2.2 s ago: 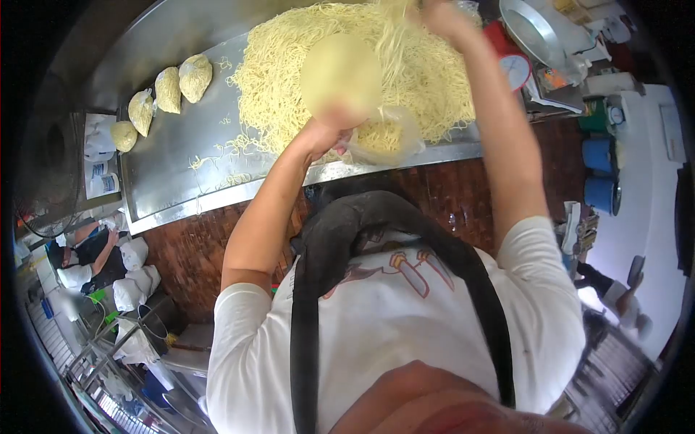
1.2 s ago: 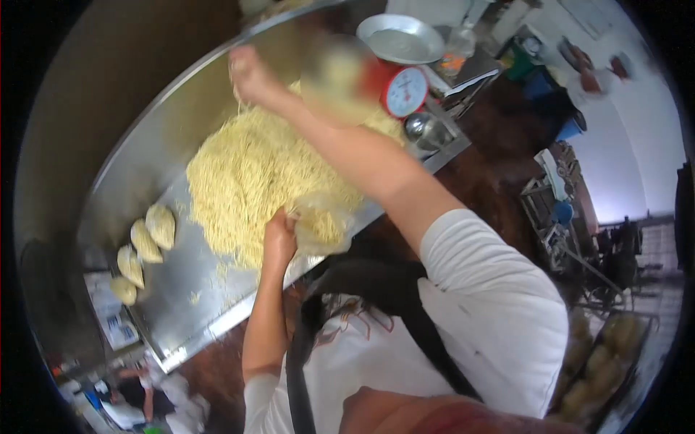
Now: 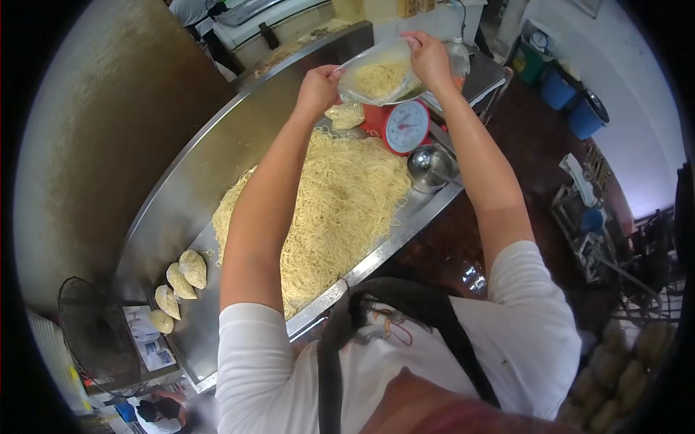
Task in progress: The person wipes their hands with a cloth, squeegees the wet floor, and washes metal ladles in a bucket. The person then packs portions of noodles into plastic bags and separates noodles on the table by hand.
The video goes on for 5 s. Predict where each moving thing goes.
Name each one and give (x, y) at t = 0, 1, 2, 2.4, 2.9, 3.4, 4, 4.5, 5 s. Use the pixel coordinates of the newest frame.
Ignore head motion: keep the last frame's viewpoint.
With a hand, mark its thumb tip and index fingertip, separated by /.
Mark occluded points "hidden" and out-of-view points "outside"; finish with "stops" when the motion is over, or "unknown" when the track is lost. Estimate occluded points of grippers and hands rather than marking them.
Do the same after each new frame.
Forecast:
clear plastic bag of noodles: (378, 77) (378, 78) (308, 273) (310, 263) (300, 271) (279, 264) (316, 282) (329, 279) (332, 282)
left hand: (342, 66)/(344, 70) (335, 65)/(343, 66) (299, 283)/(279, 264) (300, 258)/(302, 250) (261, 255)/(276, 247) (293, 273)/(304, 273) (303, 277)/(304, 273) (306, 272)/(304, 266) (324, 273)/(323, 272)
right hand: (408, 36)/(406, 31) (413, 54)/(407, 49) (300, 280)/(300, 272) (312, 286)/(306, 268) (277, 277)/(277, 270) (315, 275)/(313, 279) (304, 272)/(294, 258) (312, 274)/(309, 267) (315, 272)/(320, 272)

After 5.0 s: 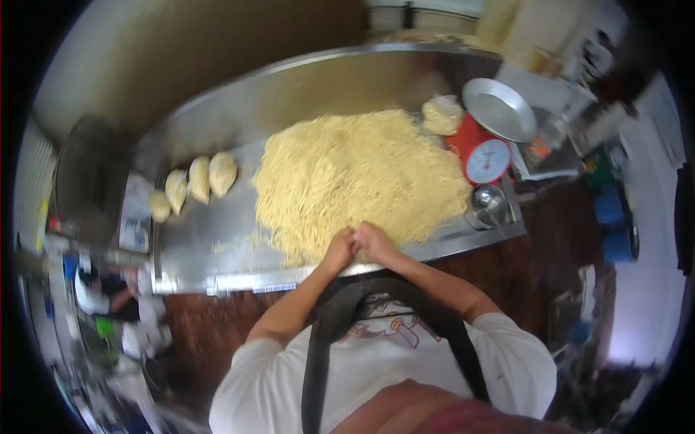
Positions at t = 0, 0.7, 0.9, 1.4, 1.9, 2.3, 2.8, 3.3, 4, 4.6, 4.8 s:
clear plastic bag of noodles: (361, 255) (192, 203) (186, 208) stops
small clump of noodle strands: hidden hidden hidden hidden hidden hidden hidden hidden (335, 215) (310, 194) (328, 184)
left hand: (360, 243)/(359, 241) (177, 188)/(176, 194) (186, 221)/(177, 223) (303, 210)/(307, 201) (261, 270)/(262, 270) (261, 234)/(263, 232) (281, 223)/(279, 226) (312, 252)/(306, 253) (316, 256)/(311, 255) (307, 193)/(308, 190) (300, 189)/(302, 192)
right hand: (356, 237)/(360, 239) (313, 212)/(316, 212) (303, 224)/(307, 224) (305, 235)/(309, 236) (321, 236)/(325, 237) (332, 258)/(328, 237) (305, 224)/(309, 211) (324, 232)/(322, 224) (328, 219)/(328, 219) (295, 204)/(301, 203) (317, 200)/(317, 199)

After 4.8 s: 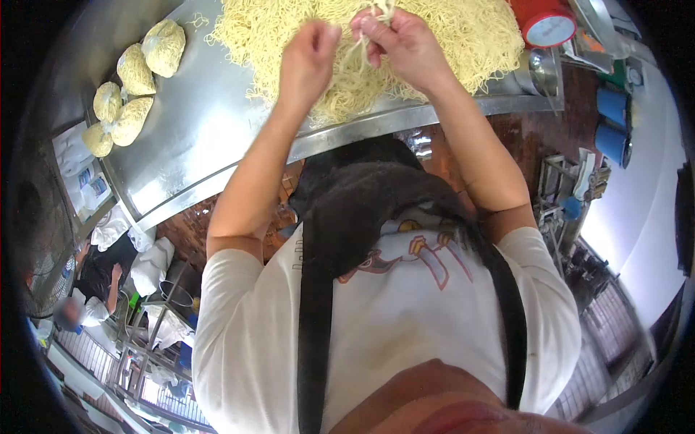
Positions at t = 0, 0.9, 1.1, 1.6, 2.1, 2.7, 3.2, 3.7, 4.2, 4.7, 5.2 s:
small clump of noodle strands: (376, 20) (399, 58) (368, 64) (398, 18) (426, 29) (377, 74) (438, 19) hidden hidden hidden hidden
left hand: (336, 31)/(334, 35) (353, 94)/(345, 95) (367, 74)/(360, 72) (380, 67)/(377, 61) (328, 85)/(332, 77) (370, 76)/(370, 69) (365, 78)/(368, 85) (245, 74)/(248, 80) (277, 71)/(263, 61) (279, 74)/(268, 64) (285, 76)/(277, 66)
right hand: (360, 44)/(353, 41) (385, 61)/(382, 62) (361, 72)/(361, 67) (412, 10)/outside (400, 34)/(414, 45) (361, 86)/(360, 72) outside/(425, 4) unknown

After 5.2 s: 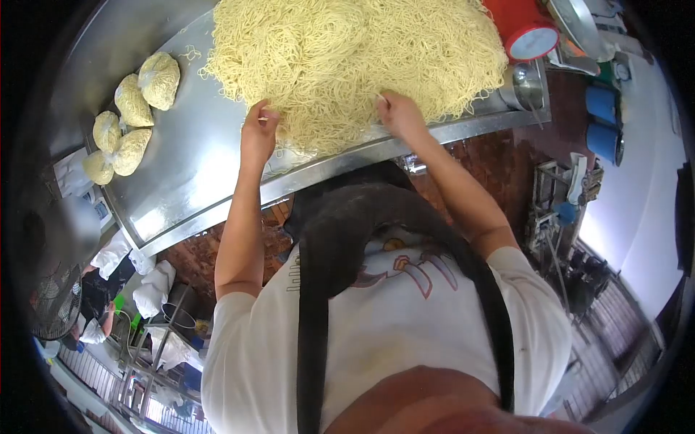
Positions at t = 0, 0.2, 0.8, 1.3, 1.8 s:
large bunch of yellow noodles: hidden hidden (267, 7) (203, 48) (238, 27)
left hand: (276, 114)/(268, 103) (272, 117)/(262, 106) (264, 19)/(243, 11) (179, 56)/(178, 41) (238, 43)/(214, 32)
right hand: (376, 104)/(384, 102) (424, 53)/(416, 57) (293, 3)/outside (219, 54)/(207, 30) outside

